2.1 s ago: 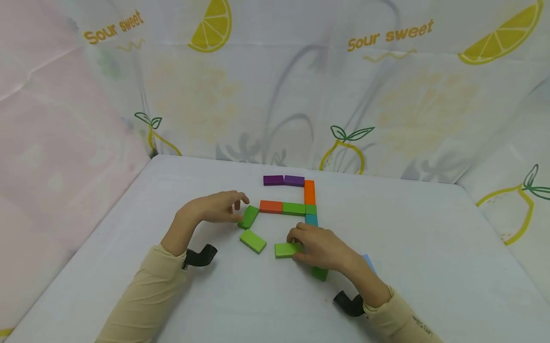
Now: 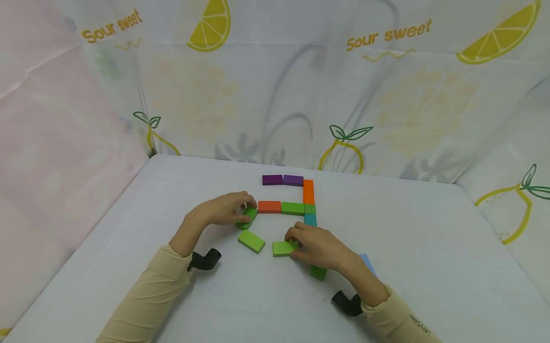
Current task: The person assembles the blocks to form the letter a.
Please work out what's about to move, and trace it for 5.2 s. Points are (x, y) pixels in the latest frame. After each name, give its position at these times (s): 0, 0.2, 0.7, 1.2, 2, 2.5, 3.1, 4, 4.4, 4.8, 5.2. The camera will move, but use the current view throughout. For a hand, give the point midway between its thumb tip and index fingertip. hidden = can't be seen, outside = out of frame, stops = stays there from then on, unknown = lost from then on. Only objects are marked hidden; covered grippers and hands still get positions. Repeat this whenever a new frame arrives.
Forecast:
small green square block: (319, 272) (319, 272) (319, 272) (319, 272) (319, 272) (319, 272) (319, 272) (318, 270) (317, 261) (312, 253) (309, 250)
left hand: (249, 215) (252, 214) (250, 244) (253, 247) (254, 248) (256, 247) (261, 246) (275, 249) stops
right hand: (284, 252) (284, 252) (284, 251) (282, 250) (279, 250) (280, 249) (295, 248) (315, 275) (315, 267) (309, 259) (307, 255)

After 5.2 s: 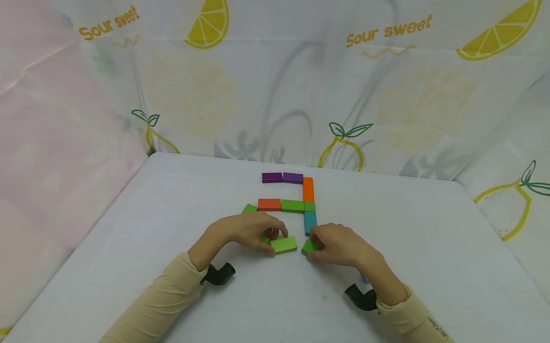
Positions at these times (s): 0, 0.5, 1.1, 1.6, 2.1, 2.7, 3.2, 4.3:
left hand: (275, 248) (274, 248) (274, 249) (276, 250) (277, 250) (278, 250) (279, 250) (248, 234)
right hand: (307, 252) (304, 248) (302, 247) (305, 246) (306, 246) (305, 246) (305, 246) (291, 250)

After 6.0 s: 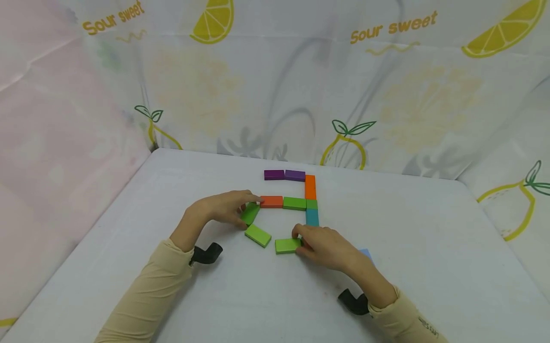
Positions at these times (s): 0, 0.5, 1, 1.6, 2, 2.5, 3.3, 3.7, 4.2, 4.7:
left hand: (249, 216) (252, 215) (250, 225) (250, 240) (251, 239) (253, 237) (252, 236) (253, 235) (242, 212) (261, 212)
right hand: (291, 248) (291, 248) (290, 248) (290, 247) (290, 248) (290, 248) (289, 247) (289, 247) (310, 245) (315, 250)

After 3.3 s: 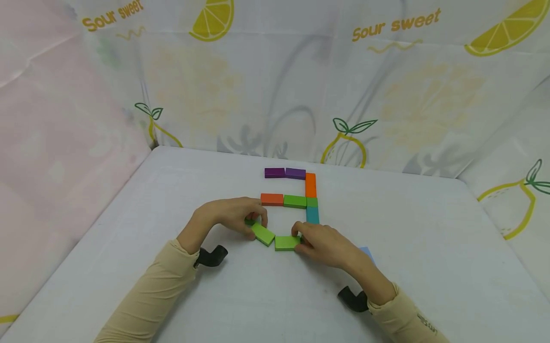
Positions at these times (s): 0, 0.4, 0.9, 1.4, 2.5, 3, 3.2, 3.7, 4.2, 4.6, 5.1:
left hand: (253, 234) (253, 234) (243, 210) (262, 210) (280, 246) stops
right hand: (290, 246) (290, 245) (311, 244) (315, 248) (314, 247) (314, 247) (315, 247) (316, 243) stops

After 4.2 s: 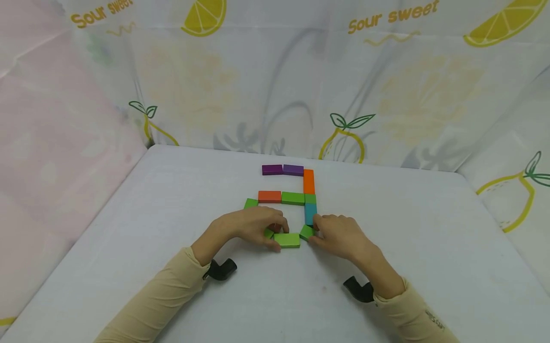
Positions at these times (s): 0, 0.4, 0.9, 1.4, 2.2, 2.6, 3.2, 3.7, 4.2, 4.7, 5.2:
left hand: (278, 245) (278, 244) (279, 244) (279, 244) (264, 238) (260, 238) (237, 211) (235, 218) (234, 223) (235, 223) (239, 214)

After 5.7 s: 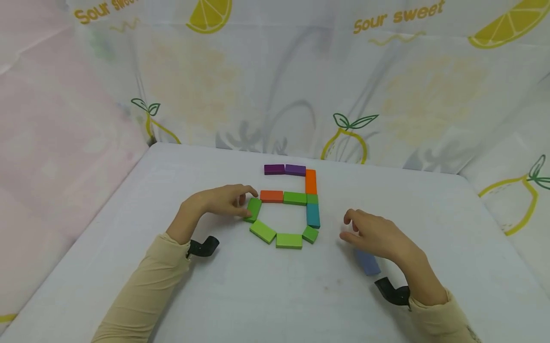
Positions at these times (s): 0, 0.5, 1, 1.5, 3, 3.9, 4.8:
light blue rectangular block: (368, 262) (368, 262) (368, 262) (366, 260) (353, 248) (341, 243) (333, 242)
right hand: (340, 233) (356, 243) (359, 255) (362, 261) (349, 250) (336, 247) (328, 245)

